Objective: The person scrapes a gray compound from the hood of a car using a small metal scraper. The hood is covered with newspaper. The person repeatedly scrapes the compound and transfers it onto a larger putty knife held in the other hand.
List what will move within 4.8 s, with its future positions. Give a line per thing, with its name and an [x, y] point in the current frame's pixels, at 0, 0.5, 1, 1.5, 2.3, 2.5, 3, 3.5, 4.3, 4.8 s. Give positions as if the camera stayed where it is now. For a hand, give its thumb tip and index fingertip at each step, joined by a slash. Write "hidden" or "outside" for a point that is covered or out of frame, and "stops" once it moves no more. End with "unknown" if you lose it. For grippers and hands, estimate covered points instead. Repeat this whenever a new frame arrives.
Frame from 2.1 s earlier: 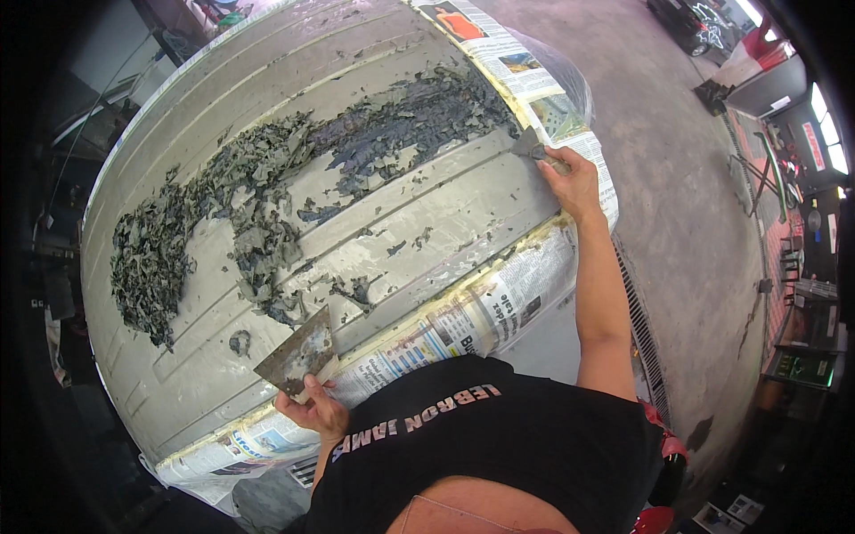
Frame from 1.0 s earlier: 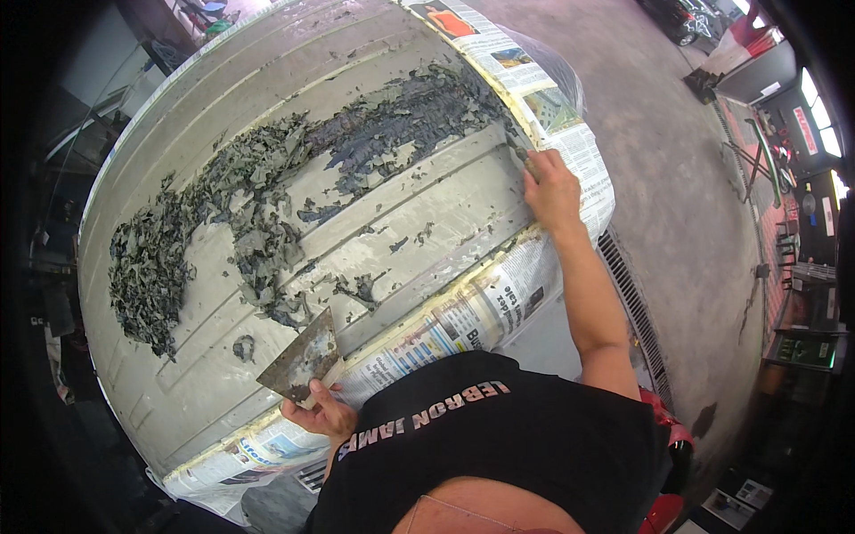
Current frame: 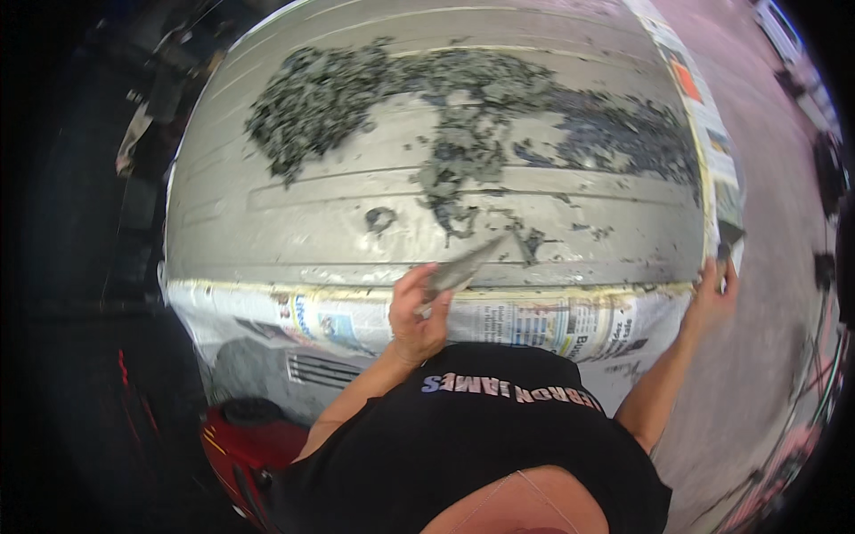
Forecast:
small metal scraper with wooden handle: [725, 248] [733, 286] [681, 272] [617, 265] [595, 245] [594, 226] [598, 225] [592, 229] [587, 253] [586, 218]
wide stained putty knife: [461, 270] [482, 280] [320, 264] [326, 269] [331, 270] [333, 270] [333, 271] stops
left hand: [443, 289]/[428, 286] [441, 283]/[446, 293] [312, 283]/[296, 281] [317, 288]/[302, 291] [322, 295]/[307, 295] stops
right hand: [711, 258]/[724, 255] [714, 292]/[725, 289] [663, 290]/[677, 283] [623, 282]/[631, 266] [598, 264]/[607, 257] [594, 257]/[603, 250] [597, 254]/[607, 247] [590, 252]/[602, 245] [588, 265]/[600, 257] [582, 234]/[591, 223]

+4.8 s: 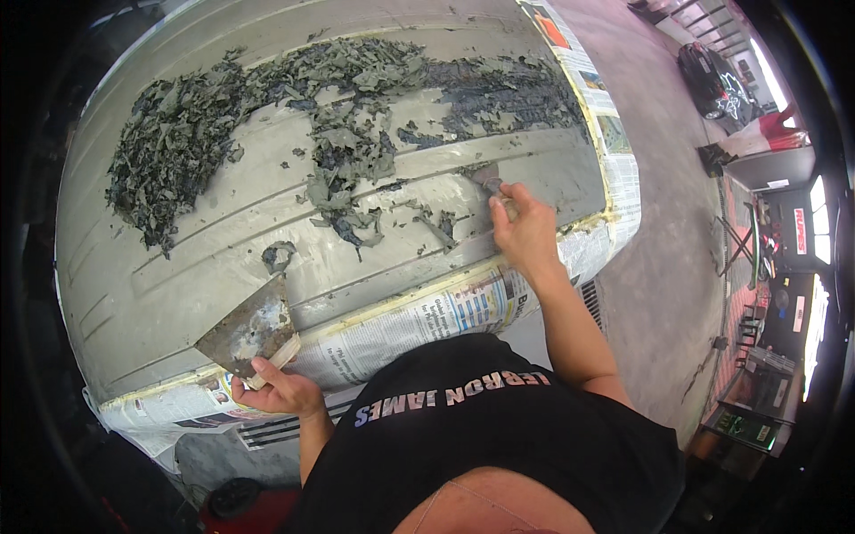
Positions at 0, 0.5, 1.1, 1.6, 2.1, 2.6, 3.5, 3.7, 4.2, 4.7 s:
small metal scraper with wooden handle: [492, 184] [540, 179] [444, 109] [547, 158] [558, 185] [477, 172] [576, 160] [601, 186] [559, 193] [576, 179]
right hand: [492, 202]/[497, 188] [549, 194]/[556, 185] [463, 107]/[472, 108] [557, 164]/[556, 166] [564, 200]/[568, 189] [494, 193]/[497, 173] [579, 167]/[580, 170] [610, 188]/[615, 195] [572, 193]/[578, 188] [588, 181]/[594, 183]

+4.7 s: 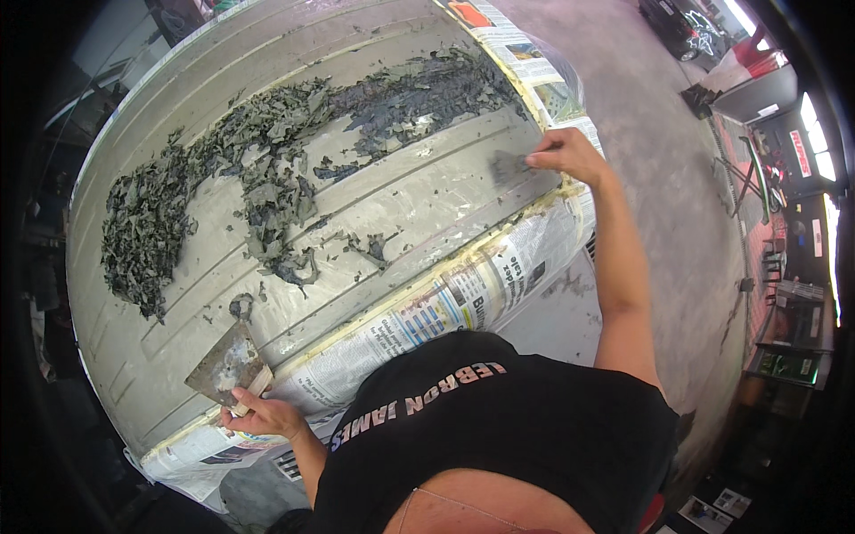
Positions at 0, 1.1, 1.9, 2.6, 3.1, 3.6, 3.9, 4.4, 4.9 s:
small metal scraper with wooden handle: [518, 163] [522, 164] [426, 225] [432, 224] [419, 230] [479, 205] [432, 222] [293, 228] [323, 151]
left hand: [233, 391]/[225, 400] [240, 392]/[229, 400] [246, 392]/[234, 399] [246, 393]/[235, 402] [247, 393]/[236, 401] [246, 394]/[236, 402] [251, 391]/[237, 399] [250, 390]/[238, 397] [253, 383]/[242, 387]
right hand: [531, 162]/[541, 162] [528, 159]/[539, 165] [456, 233]/[439, 218] [454, 235]/[433, 220] [441, 240]/[424, 224] [496, 216]/[488, 202] [459, 227]/[446, 217] [321, 237]/[297, 218] [359, 167]/[341, 136]

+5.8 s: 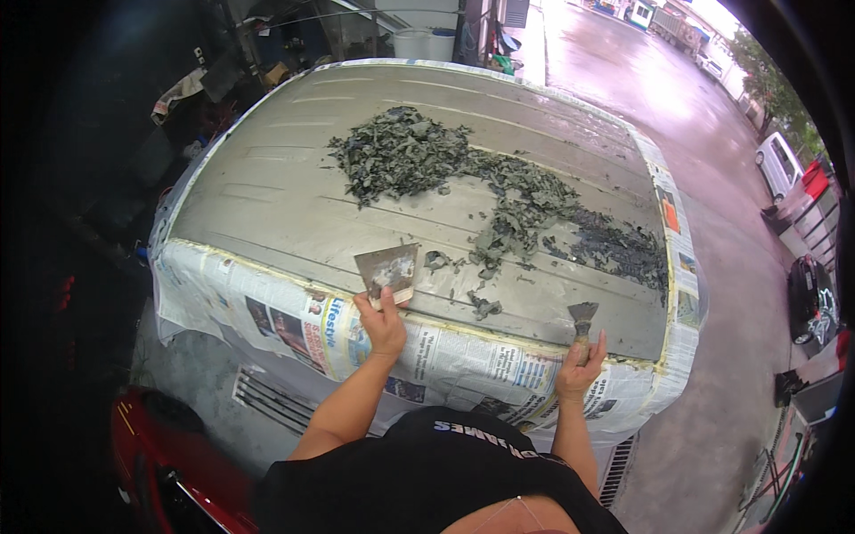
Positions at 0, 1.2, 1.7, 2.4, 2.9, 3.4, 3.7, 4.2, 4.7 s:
small metal scraper with wooden handle: [583, 324] [578, 316] [575, 316] [642, 383] [635, 360] [596, 356] [630, 357] [613, 358] [560, 348]
wide stained putty knife: [387, 274] [374, 263] stops
left hand: [386, 289]/[379, 291] [380, 281]/[368, 279] [391, 287]/[382, 276] [381, 284]/[378, 310] [378, 281]/[379, 301] [380, 284]/[382, 306] [378, 281]/[381, 301] stops
right hand: [575, 346]/[604, 329] [565, 337]/[582, 327] [566, 336]/[580, 331] [626, 387]/[631, 390] [630, 367]/[637, 370] [599, 369]/[607, 366] [624, 367]/[631, 367] [606, 369]/[611, 370] [557, 366]/[567, 361]

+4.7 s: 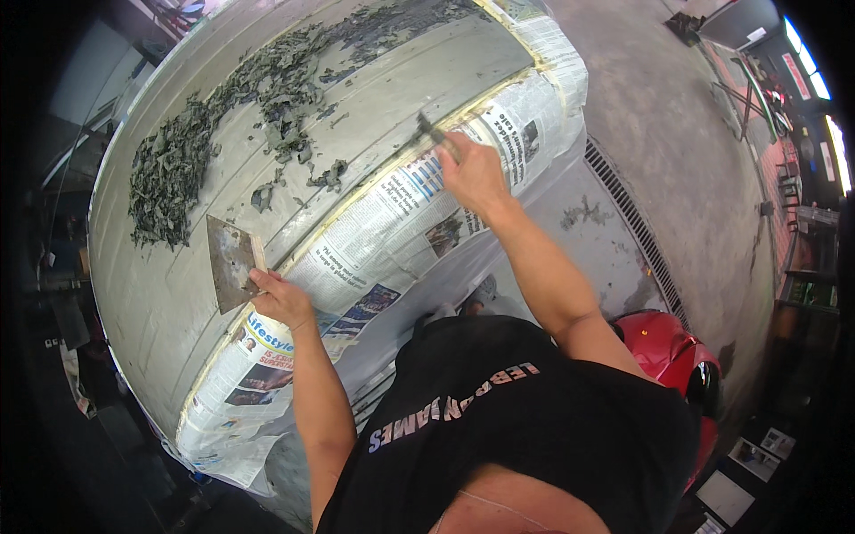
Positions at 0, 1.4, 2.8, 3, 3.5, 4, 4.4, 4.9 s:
small metal scraper with wooden handle: [434, 133] [486, 104] [513, 59] [507, 71] [479, 64] [374, 115] [472, 104] [336, 129]
left hand: [251, 269]/[271, 274] [254, 265]/[278, 272] [258, 269]/[282, 273] [260, 269]/[283, 274] [264, 266]/[275, 266] [264, 266]/[266, 261] stops
right hand: [448, 149]/[453, 137] [489, 116]/[493, 114] [517, 64]/[521, 63] [511, 76]/[513, 76] [483, 75]/[489, 74] [393, 124]/[402, 120] [482, 107]/[485, 107] [352, 131]/[356, 125]

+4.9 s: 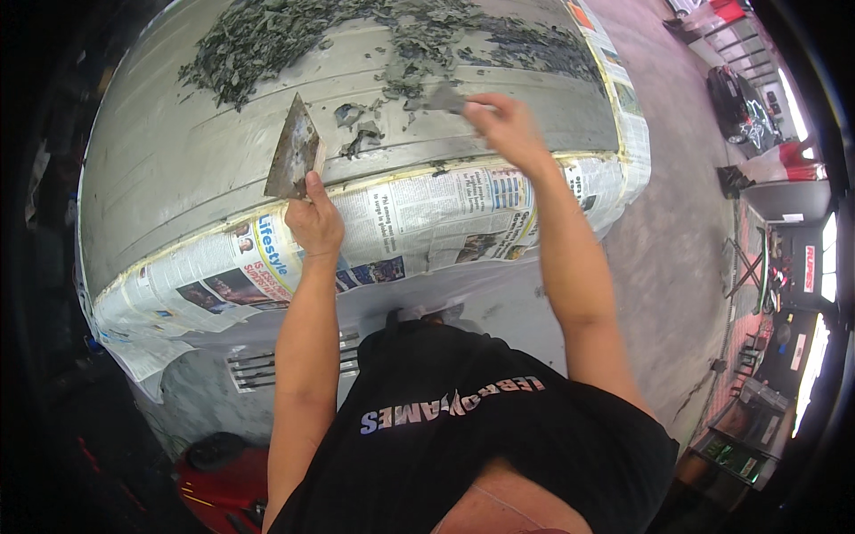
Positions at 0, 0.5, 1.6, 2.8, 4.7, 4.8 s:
small metal scraper with wooden handle: [456, 103] [502, 146] [485, 145] [490, 146] [505, 141] [504, 149]
right hand: [472, 114]/[471, 111] [517, 154]/[511, 141] [501, 156]/[494, 139] [504, 163]/[491, 143] [515, 158]/[514, 135] [515, 169]/[516, 146]

